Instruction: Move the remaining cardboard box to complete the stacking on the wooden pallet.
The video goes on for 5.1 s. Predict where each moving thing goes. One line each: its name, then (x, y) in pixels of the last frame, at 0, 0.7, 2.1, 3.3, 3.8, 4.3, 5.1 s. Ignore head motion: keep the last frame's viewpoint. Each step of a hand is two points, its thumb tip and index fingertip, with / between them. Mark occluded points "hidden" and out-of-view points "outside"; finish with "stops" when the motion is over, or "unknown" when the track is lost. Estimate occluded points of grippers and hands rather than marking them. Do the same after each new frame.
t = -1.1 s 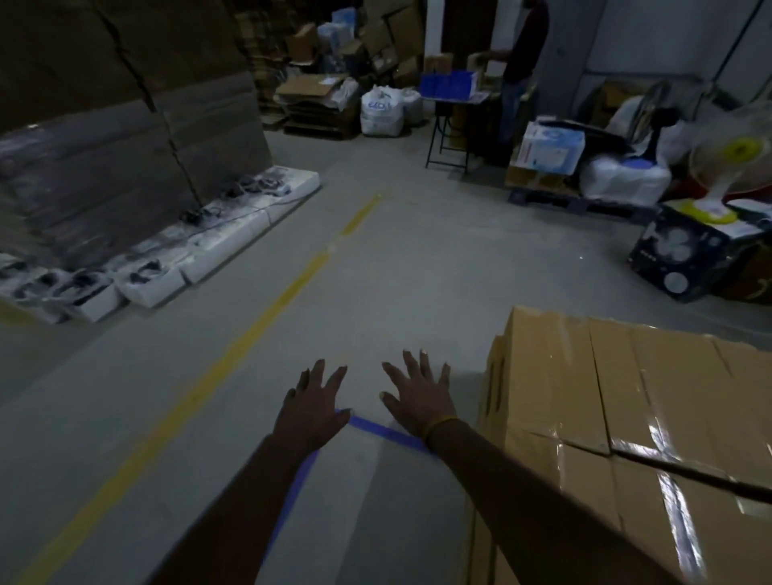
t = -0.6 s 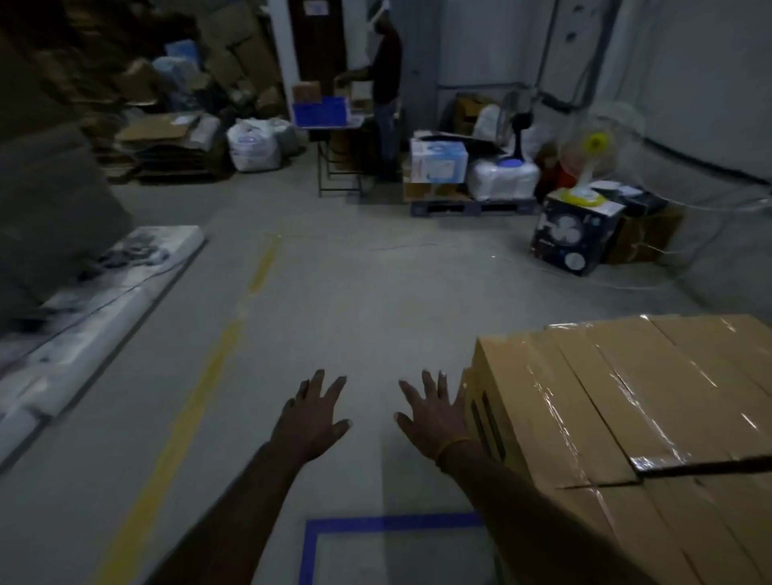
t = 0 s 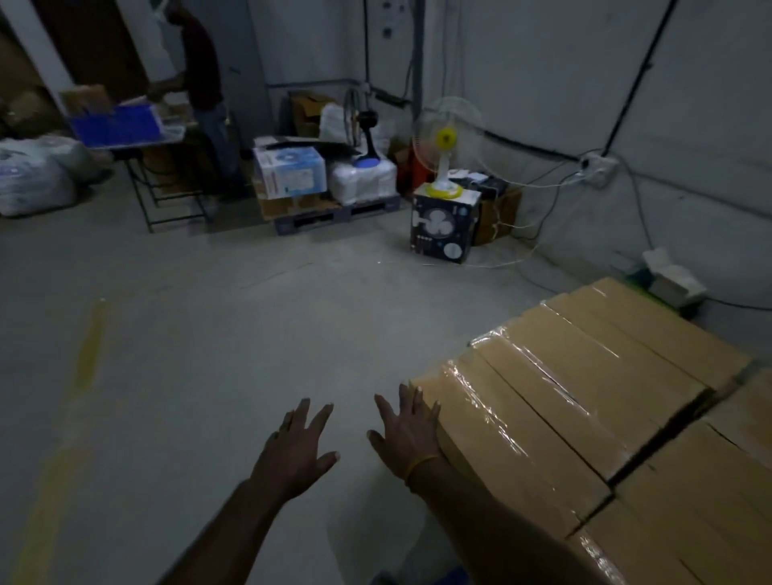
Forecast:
long taped cardboard box: (663, 328) (663, 328) (663, 328) (663, 328) (663, 328) (642, 334) (654, 340)
left hand: (338, 450)/(326, 398) (384, 293)/(388, 267) (504, 211)/(524, 201) (579, 236)/(600, 241) (592, 280)/(607, 289) (584, 287)/(603, 297) (590, 288)/(609, 295)
right hand: (371, 426)/(381, 388) (401, 296)/(417, 279) (513, 219)/(533, 218) (572, 246)/(593, 257) (584, 278)/(601, 290) (583, 289)/(585, 308) (584, 289)/(597, 299)

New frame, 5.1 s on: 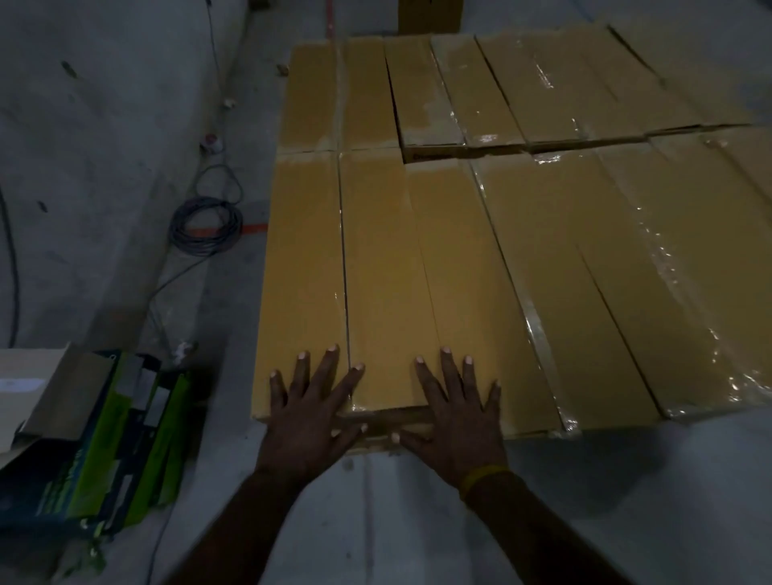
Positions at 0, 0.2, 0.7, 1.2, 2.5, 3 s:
long taped cardboard box: (661, 268) (661, 268) (661, 268) (661, 268) (680, 263) (678, 263)
left hand: (366, 425)/(358, 365) (437, 463)/(445, 396) (487, 422)/(491, 362) (539, 425)/(533, 362) (688, 418)/(680, 354) outside
right hand: (392, 430)/(424, 355) (462, 456)/(456, 379) (506, 412)/(501, 350) (571, 419)/(551, 362) outside/(764, 373) outside

